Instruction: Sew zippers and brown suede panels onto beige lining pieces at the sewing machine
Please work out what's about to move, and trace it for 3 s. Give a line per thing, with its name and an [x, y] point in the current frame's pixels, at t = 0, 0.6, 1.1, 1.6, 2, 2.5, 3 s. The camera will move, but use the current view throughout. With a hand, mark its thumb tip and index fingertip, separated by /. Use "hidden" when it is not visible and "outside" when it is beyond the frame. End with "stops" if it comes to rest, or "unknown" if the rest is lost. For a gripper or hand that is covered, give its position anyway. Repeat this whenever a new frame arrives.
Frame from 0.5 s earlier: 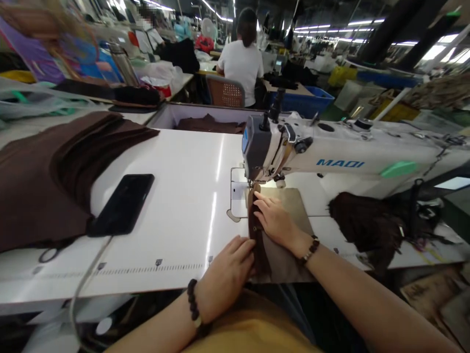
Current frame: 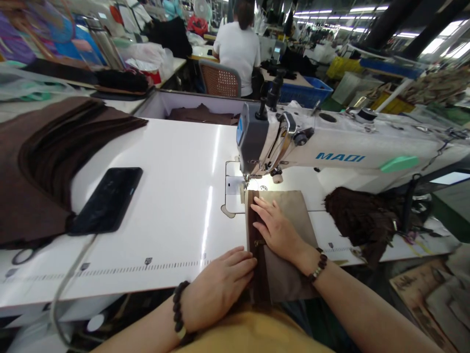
beige lining piece with brown zipper: [283, 243] [280, 244] [282, 244] [284, 244] [280, 233] [277, 227] [280, 229]
left hand: [254, 280]/[257, 278] [253, 286]/[258, 283] [247, 211]/[248, 207] [248, 215]/[250, 206] [248, 212]/[250, 195] [248, 228]/[251, 213] [265, 278]/[269, 272]
right hand: [257, 221]/[250, 208] [256, 223]/[250, 206] [256, 223]/[248, 207] [257, 222]/[247, 206] [256, 212]/[247, 197] stops

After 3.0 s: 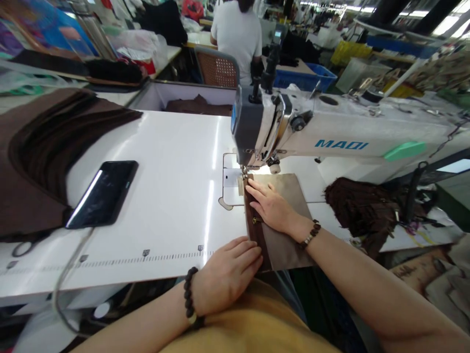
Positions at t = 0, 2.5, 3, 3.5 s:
beige lining piece with brown zipper: [278, 220] hidden [276, 203] [278, 222]
brown suede panel: [11, 137] outside hidden [136, 203]
left hand: [261, 267]/[265, 262] outside outside [212, 226]/[213, 193]

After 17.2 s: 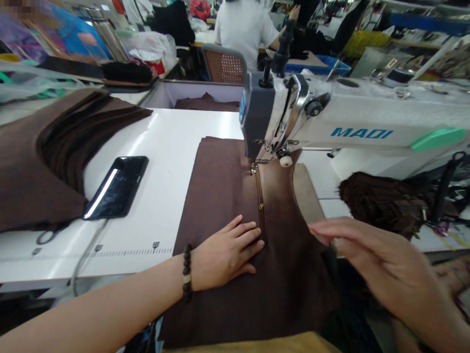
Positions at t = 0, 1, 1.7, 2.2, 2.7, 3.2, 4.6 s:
beige lining piece with brown zipper: [305, 201] [304, 189] [305, 198] [305, 192] [305, 190] [303, 190] [304, 186]
brown suede panel: [242, 235] [242, 234] [241, 232] [243, 230] [242, 226] [242, 224] [242, 210]
left hand: [258, 270]/[265, 244] [258, 270]/[265, 244] [256, 272]/[266, 245] [266, 274]/[272, 245] [266, 271]/[271, 243] [265, 269]/[271, 241] [258, 240]/[263, 221]

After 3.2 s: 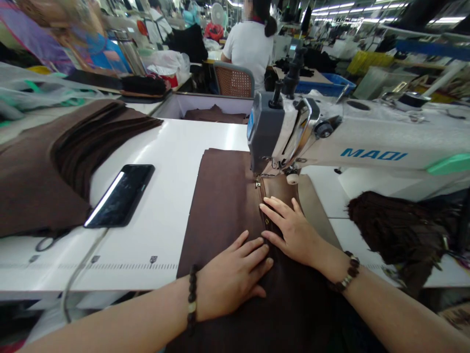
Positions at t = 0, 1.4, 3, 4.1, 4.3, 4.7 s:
beige lining piece with brown zipper: [310, 208] [311, 204] hidden [300, 187] [304, 188] [308, 193]
brown suede panel: [245, 241] [245, 225] hidden [240, 199] [242, 203] [242, 204]
left hand: [267, 296]/[275, 263] [261, 260]/[267, 239] unknown
right hand: [267, 230]/[260, 207] [272, 222]/[265, 204] unknown

